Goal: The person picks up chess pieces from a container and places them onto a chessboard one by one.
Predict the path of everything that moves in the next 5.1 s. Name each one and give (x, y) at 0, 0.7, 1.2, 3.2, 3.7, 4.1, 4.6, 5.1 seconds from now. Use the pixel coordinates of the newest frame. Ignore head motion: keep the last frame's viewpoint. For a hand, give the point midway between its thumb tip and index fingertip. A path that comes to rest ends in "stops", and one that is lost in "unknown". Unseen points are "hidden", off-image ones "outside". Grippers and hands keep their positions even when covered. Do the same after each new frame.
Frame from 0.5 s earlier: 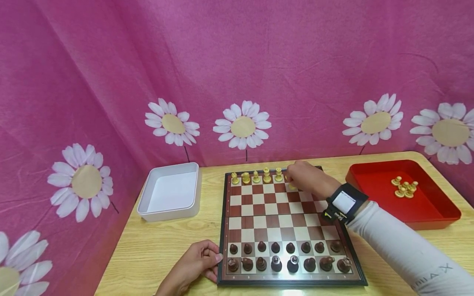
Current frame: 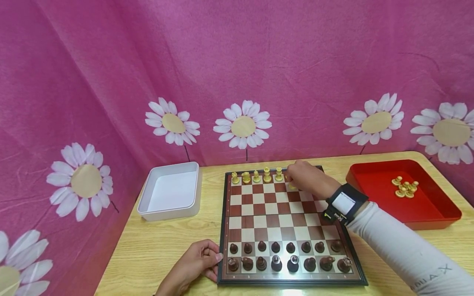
right hand: (289, 182) (288, 182) (299, 175) unknown

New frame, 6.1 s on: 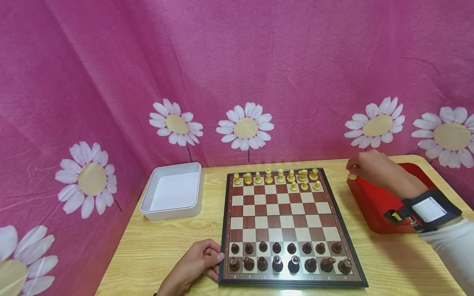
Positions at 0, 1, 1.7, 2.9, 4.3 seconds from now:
cream chess pawn: (353, 175) (299, 178) (284, 182) (281, 187) (282, 187)
right hand: (347, 171) (295, 175) (282, 180) (280, 183) (303, 174)

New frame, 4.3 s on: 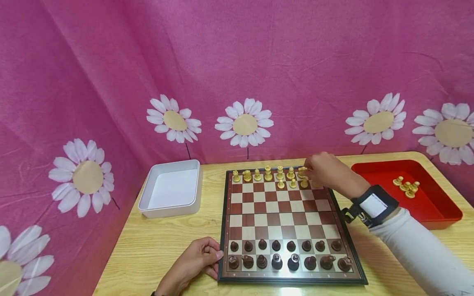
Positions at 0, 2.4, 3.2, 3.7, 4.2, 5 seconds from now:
cream chess pawn: (410, 192) (411, 193) (411, 194) (411, 195) (409, 194) (384, 182)
right hand: (303, 172) (407, 193) (406, 194) (406, 196) (404, 190) (381, 180)

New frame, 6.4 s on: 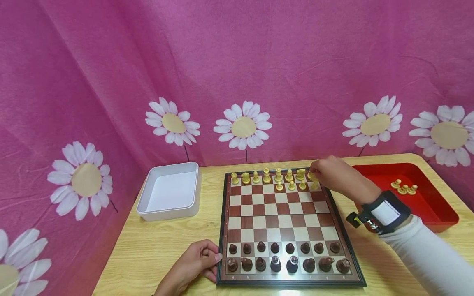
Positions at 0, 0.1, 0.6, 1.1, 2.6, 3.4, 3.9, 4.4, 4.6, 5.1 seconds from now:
cream chess pawn: (315, 178) (312, 179) (298, 178) (288, 180) (269, 185) stops
right hand: (310, 175) (308, 174) (296, 176) (286, 177) (268, 181) (271, 183) (270, 183) (268, 183) (270, 182) (295, 177)

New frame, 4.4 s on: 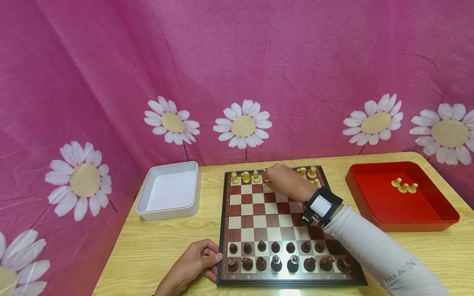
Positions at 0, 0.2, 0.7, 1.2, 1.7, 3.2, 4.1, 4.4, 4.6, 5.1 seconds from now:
cream chess pawn: (396, 183) (396, 183) (396, 183) (396, 183) (396, 183) (396, 183) (392, 179) (387, 173) (380, 166) (351, 160)
right hand: (268, 182) (270, 181) (295, 176) (333, 162) (370, 164) (388, 183) (387, 178) (384, 169) (377, 163) (349, 158)

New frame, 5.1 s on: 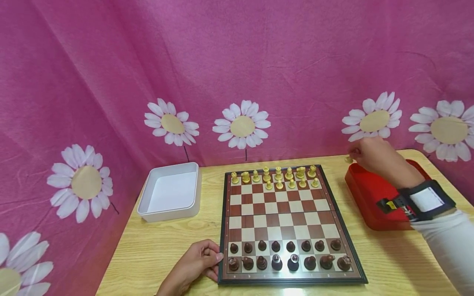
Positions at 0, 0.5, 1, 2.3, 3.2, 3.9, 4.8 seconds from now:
cream chess pawn: (350, 159) (316, 161) (290, 166) (258, 182) (257, 186) stops
right hand: (347, 156) (315, 158) (289, 164) (258, 179) (259, 182) (258, 182) (269, 176)

